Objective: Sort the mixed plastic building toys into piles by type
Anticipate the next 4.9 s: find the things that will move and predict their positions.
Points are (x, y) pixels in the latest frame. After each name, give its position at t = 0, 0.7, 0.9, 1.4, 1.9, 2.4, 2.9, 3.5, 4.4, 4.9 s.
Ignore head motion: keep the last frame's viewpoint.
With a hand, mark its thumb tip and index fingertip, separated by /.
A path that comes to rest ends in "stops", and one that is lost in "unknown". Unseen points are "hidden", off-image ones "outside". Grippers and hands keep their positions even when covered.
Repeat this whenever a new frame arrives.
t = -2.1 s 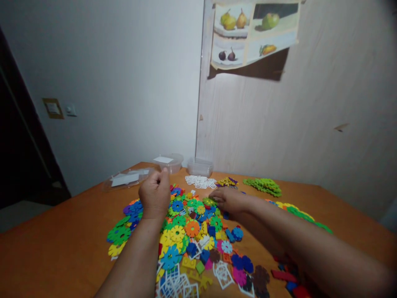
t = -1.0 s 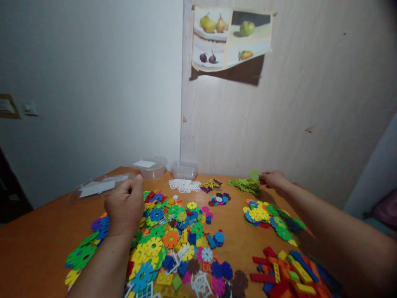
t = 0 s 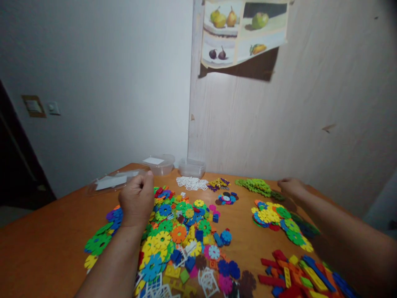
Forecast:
green snowflake disc: (205, 226) (205, 226) (205, 226) (187, 216) (187, 215) (234, 200) (281, 207) hidden hidden hidden
yellow snowflake disc: (199, 203) (199, 203) (199, 203) (199, 203) (199, 203) (199, 203) (199, 203) (199, 203) (199, 202) (271, 204)
right hand: (271, 182)/(273, 186) (187, 216)/(193, 210) (194, 215)/(196, 211) (193, 211)/(196, 213) (192, 228)/(197, 221) (235, 198)/(242, 197) (276, 196)/(287, 203) (239, 196)/(246, 200) (200, 200)/(205, 200) (263, 195)/(275, 199)

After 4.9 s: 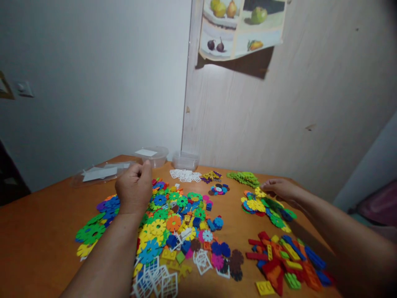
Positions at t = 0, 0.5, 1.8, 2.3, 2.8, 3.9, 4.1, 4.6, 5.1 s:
green snowflake disc: (182, 201) (182, 201) (260, 192) hidden hidden hidden hidden hidden hidden
large light blue snowflake disc: hidden hidden hidden hidden hidden (237, 207) (237, 207) (238, 207) (248, 210)
right hand: (253, 186)/(263, 189) (244, 184)/(252, 189) (258, 186)/(264, 193) (254, 187)/(261, 192) unknown

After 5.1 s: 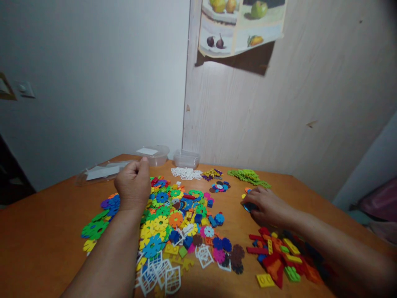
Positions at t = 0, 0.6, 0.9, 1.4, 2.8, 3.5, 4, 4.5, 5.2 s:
bunch of mostly red building bricks: (281, 253) (281, 253) (277, 251) (276, 254) (278, 268) (278, 263) (277, 259) stops
small dark blue flower disc: (226, 244) (226, 244) (226, 244) (226, 244) (226, 244) (226, 239) (224, 202) (221, 186) hidden
right hand: (254, 211)/(243, 205) (260, 209)/(256, 211) (272, 243)/(262, 231) (283, 257)/(273, 241) (253, 251)/(254, 252) (229, 244)/(233, 242) (225, 202)/(229, 204) (219, 183)/(222, 186) (222, 247)/(224, 241)

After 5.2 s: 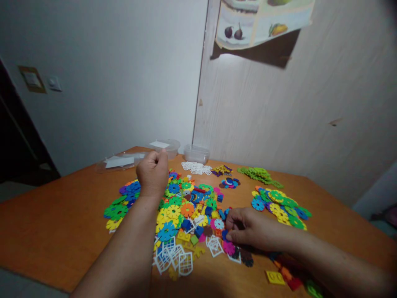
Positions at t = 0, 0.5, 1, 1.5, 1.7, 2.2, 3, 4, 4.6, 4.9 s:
small dark blue flower disc: (226, 236) (224, 234) (228, 182) (228, 181) hidden hidden hidden hidden hidden hidden
small light blue flower disc: (229, 213) (229, 213) (229, 213) (229, 213) (229, 213) (229, 214) (228, 181) stops
right hand: (231, 239)/(233, 235) (227, 241)/(229, 232) (229, 187)/(235, 187) (229, 190)/(235, 190) (229, 203)/(235, 202) (229, 216)/(235, 211) (229, 186)/(234, 186) unknown

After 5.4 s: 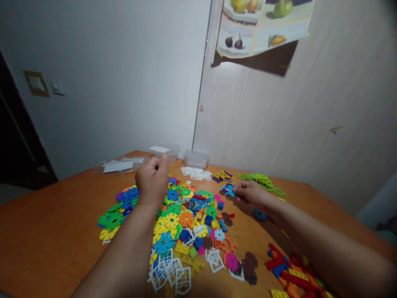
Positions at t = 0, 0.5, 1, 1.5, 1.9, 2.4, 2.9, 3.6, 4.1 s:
small brown flower disc: (226, 217) (226, 217) (225, 215) (226, 205) (224, 191) stops
small brown flower disc: (228, 222) (228, 222) (228, 222) (228, 222) (228, 222) (230, 220) (228, 212) hidden hidden
tiny red brick: (233, 215) (233, 215) (233, 215) (233, 215) (233, 215) (233, 215) (233, 215) (233, 215) (256, 225)
right hand: (229, 195)/(235, 198) (230, 196)/(235, 197) (227, 221)/(229, 216) (227, 214)/(229, 209) (224, 190)/(230, 188) (233, 226)/(233, 221) (234, 226)/(233, 220) (231, 207)/(234, 204) (260, 229)/(259, 231)

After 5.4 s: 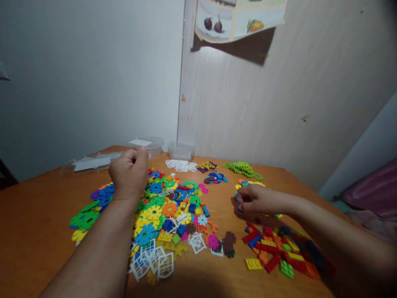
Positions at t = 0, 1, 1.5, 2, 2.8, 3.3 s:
small brown flower disc: (228, 244) (228, 242) (219, 208) (215, 173) hidden hidden
right hand: (243, 210)/(244, 208) (238, 253)/(231, 246) (225, 221)/(222, 215) (211, 181)/(217, 177) (234, 239)/(234, 230) unknown

